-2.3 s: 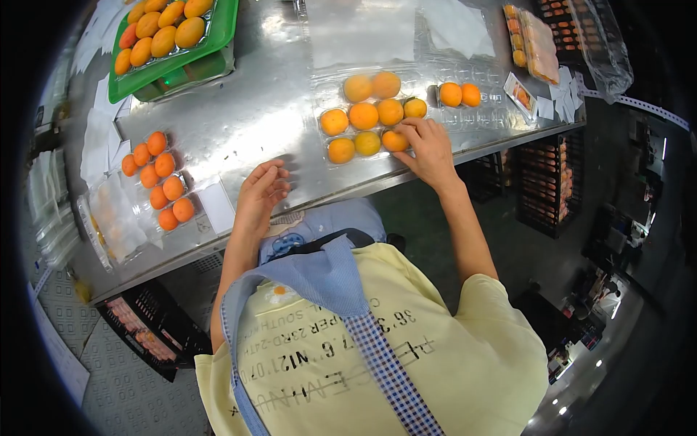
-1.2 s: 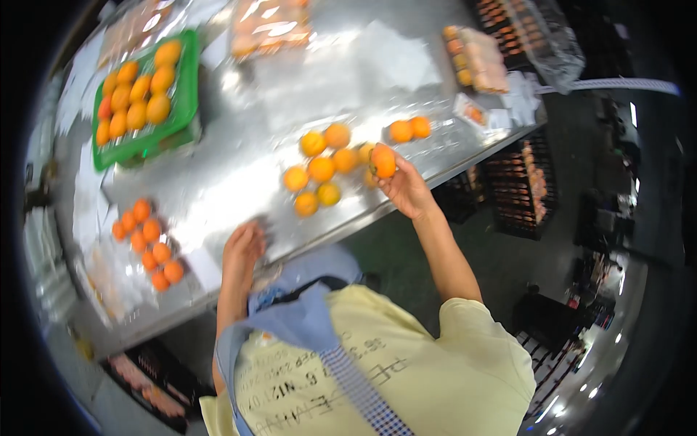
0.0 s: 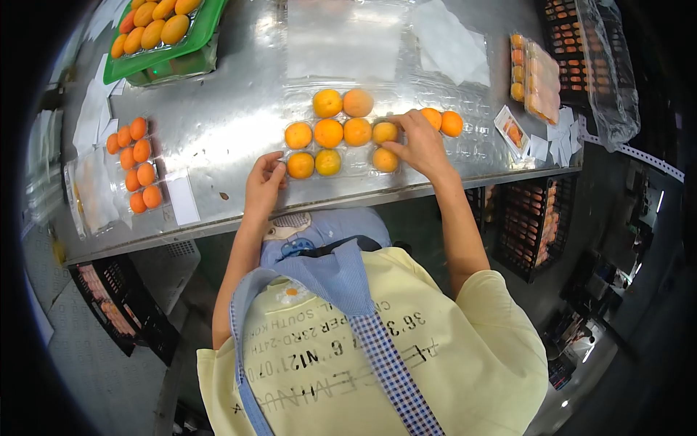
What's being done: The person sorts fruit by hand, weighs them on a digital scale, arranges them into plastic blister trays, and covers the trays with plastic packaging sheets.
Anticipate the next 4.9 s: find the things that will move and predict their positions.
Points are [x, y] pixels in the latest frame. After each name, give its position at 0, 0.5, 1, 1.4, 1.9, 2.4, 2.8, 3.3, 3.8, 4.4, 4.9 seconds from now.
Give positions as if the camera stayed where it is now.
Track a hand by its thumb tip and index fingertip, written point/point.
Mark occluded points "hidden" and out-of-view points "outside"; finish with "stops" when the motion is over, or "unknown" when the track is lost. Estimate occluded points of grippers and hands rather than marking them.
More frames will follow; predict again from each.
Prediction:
yellow-orange citrus fruit: [298, 135] [298, 135] [298, 135] [298, 135] [295, 136] [289, 145] [294, 153] [303, 156] [312, 154] [639, 60] hidden
left hand: [283, 164]/[283, 154] [281, 170]/[281, 158] [279, 167]/[277, 156] [280, 167]/[277, 156] [275, 165]/[274, 155] [273, 166]/[267, 142] [282, 174]/[273, 142] [274, 159]/[288, 142] [283, 160]/[290, 145] [277, 158]/[277, 146] [281, 160]/[282, 146]
right hand: [389, 143]/[394, 120] [388, 168]/[395, 142] [395, 170]/[398, 146] [383, 167]/[393, 142] [306, 148]/[295, 126] [292, 160]/[274, 130] [290, 167]/[281, 137] [307, 147]/[292, 138] [319, 143]/[306, 140] [625, 62]/[612, 43] [375, 122]/[370, 109]

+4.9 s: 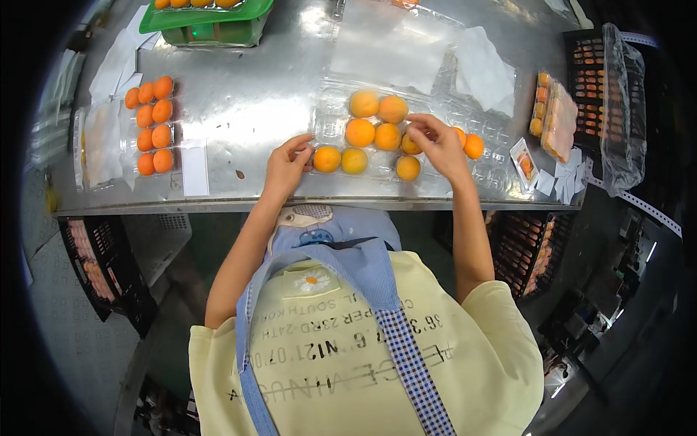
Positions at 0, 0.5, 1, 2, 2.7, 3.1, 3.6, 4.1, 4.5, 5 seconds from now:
yellow-orange citrus fruit: [327, 159] [327, 159] [338, 156] stops
orange citrus fruit: [359, 132] [359, 132] [359, 132] [359, 132] [372, 132] [373, 134] [299, 145] [218, 167] [185, 151] [193, 114]
left hand: [310, 149]/[312, 136] [314, 150]/[316, 136] [321, 152]/[325, 139] [319, 159]/[317, 145] [316, 157]/[318, 147] [337, 159]/[336, 132] [282, 148]/[308, 124] [203, 142]/[231, 165] [162, 124]/[198, 124] [171, 94]/[205, 90]
right hand: [411, 131]/[407, 118] [363, 153]/[364, 130] [338, 172]/[339, 138] [341, 174]/[342, 146] [375, 146]/[376, 119] [376, 149]/[377, 116] [350, 154]/[335, 145] [224, 188]/[217, 148] [177, 171]/[175, 126] [179, 132]/[179, 92]

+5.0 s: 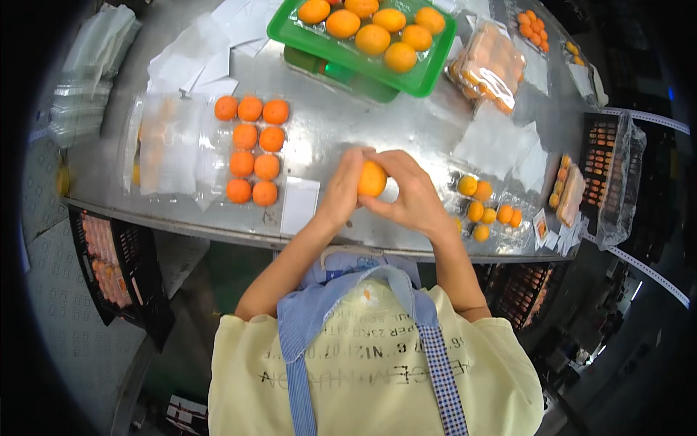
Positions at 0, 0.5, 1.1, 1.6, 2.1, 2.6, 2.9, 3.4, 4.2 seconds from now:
orange citrus fruit: [370, 179] outside [402, 4] stops
left hand: [352, 150]/[373, 152] [335, 147]/[340, 140] [335, 163]/[341, 158] [317, 176]/[324, 168] [319, 184]/[325, 175] [320, 183]/[325, 174] [319, 179]/[324, 171] [321, 170]/[326, 164] [316, 161]/[322, 156]
right hand: [368, 197]/[373, 156] [407, 4]/outside [402, 2]/outside [440, 28]/[443, 18] [433, 34]/[433, 25] [427, 37]/[428, 27] [415, 28]/[415, 17] outside [364, 3]/outside

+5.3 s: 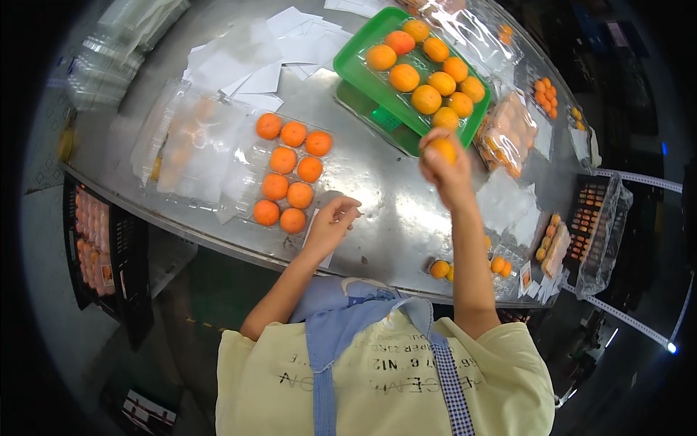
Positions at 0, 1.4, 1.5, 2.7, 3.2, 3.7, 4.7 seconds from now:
orange citrus fruit: [441, 150] [429, 222] stops
left hand: [355, 210]/[360, 205] [235, 238]/[239, 232] [231, 235]/[235, 229] [244, 190]/[246, 182] [256, 195]/[255, 189] [276, 212]/[278, 209] [337, 290]/[338, 288]
right hand: [430, 155]/[429, 140] [347, 231]/[352, 215] [339, 234]/[342, 217] [310, 172]/[312, 160] [311, 213]/[310, 203] [278, 224]/[278, 205] [348, 296]/[342, 289]

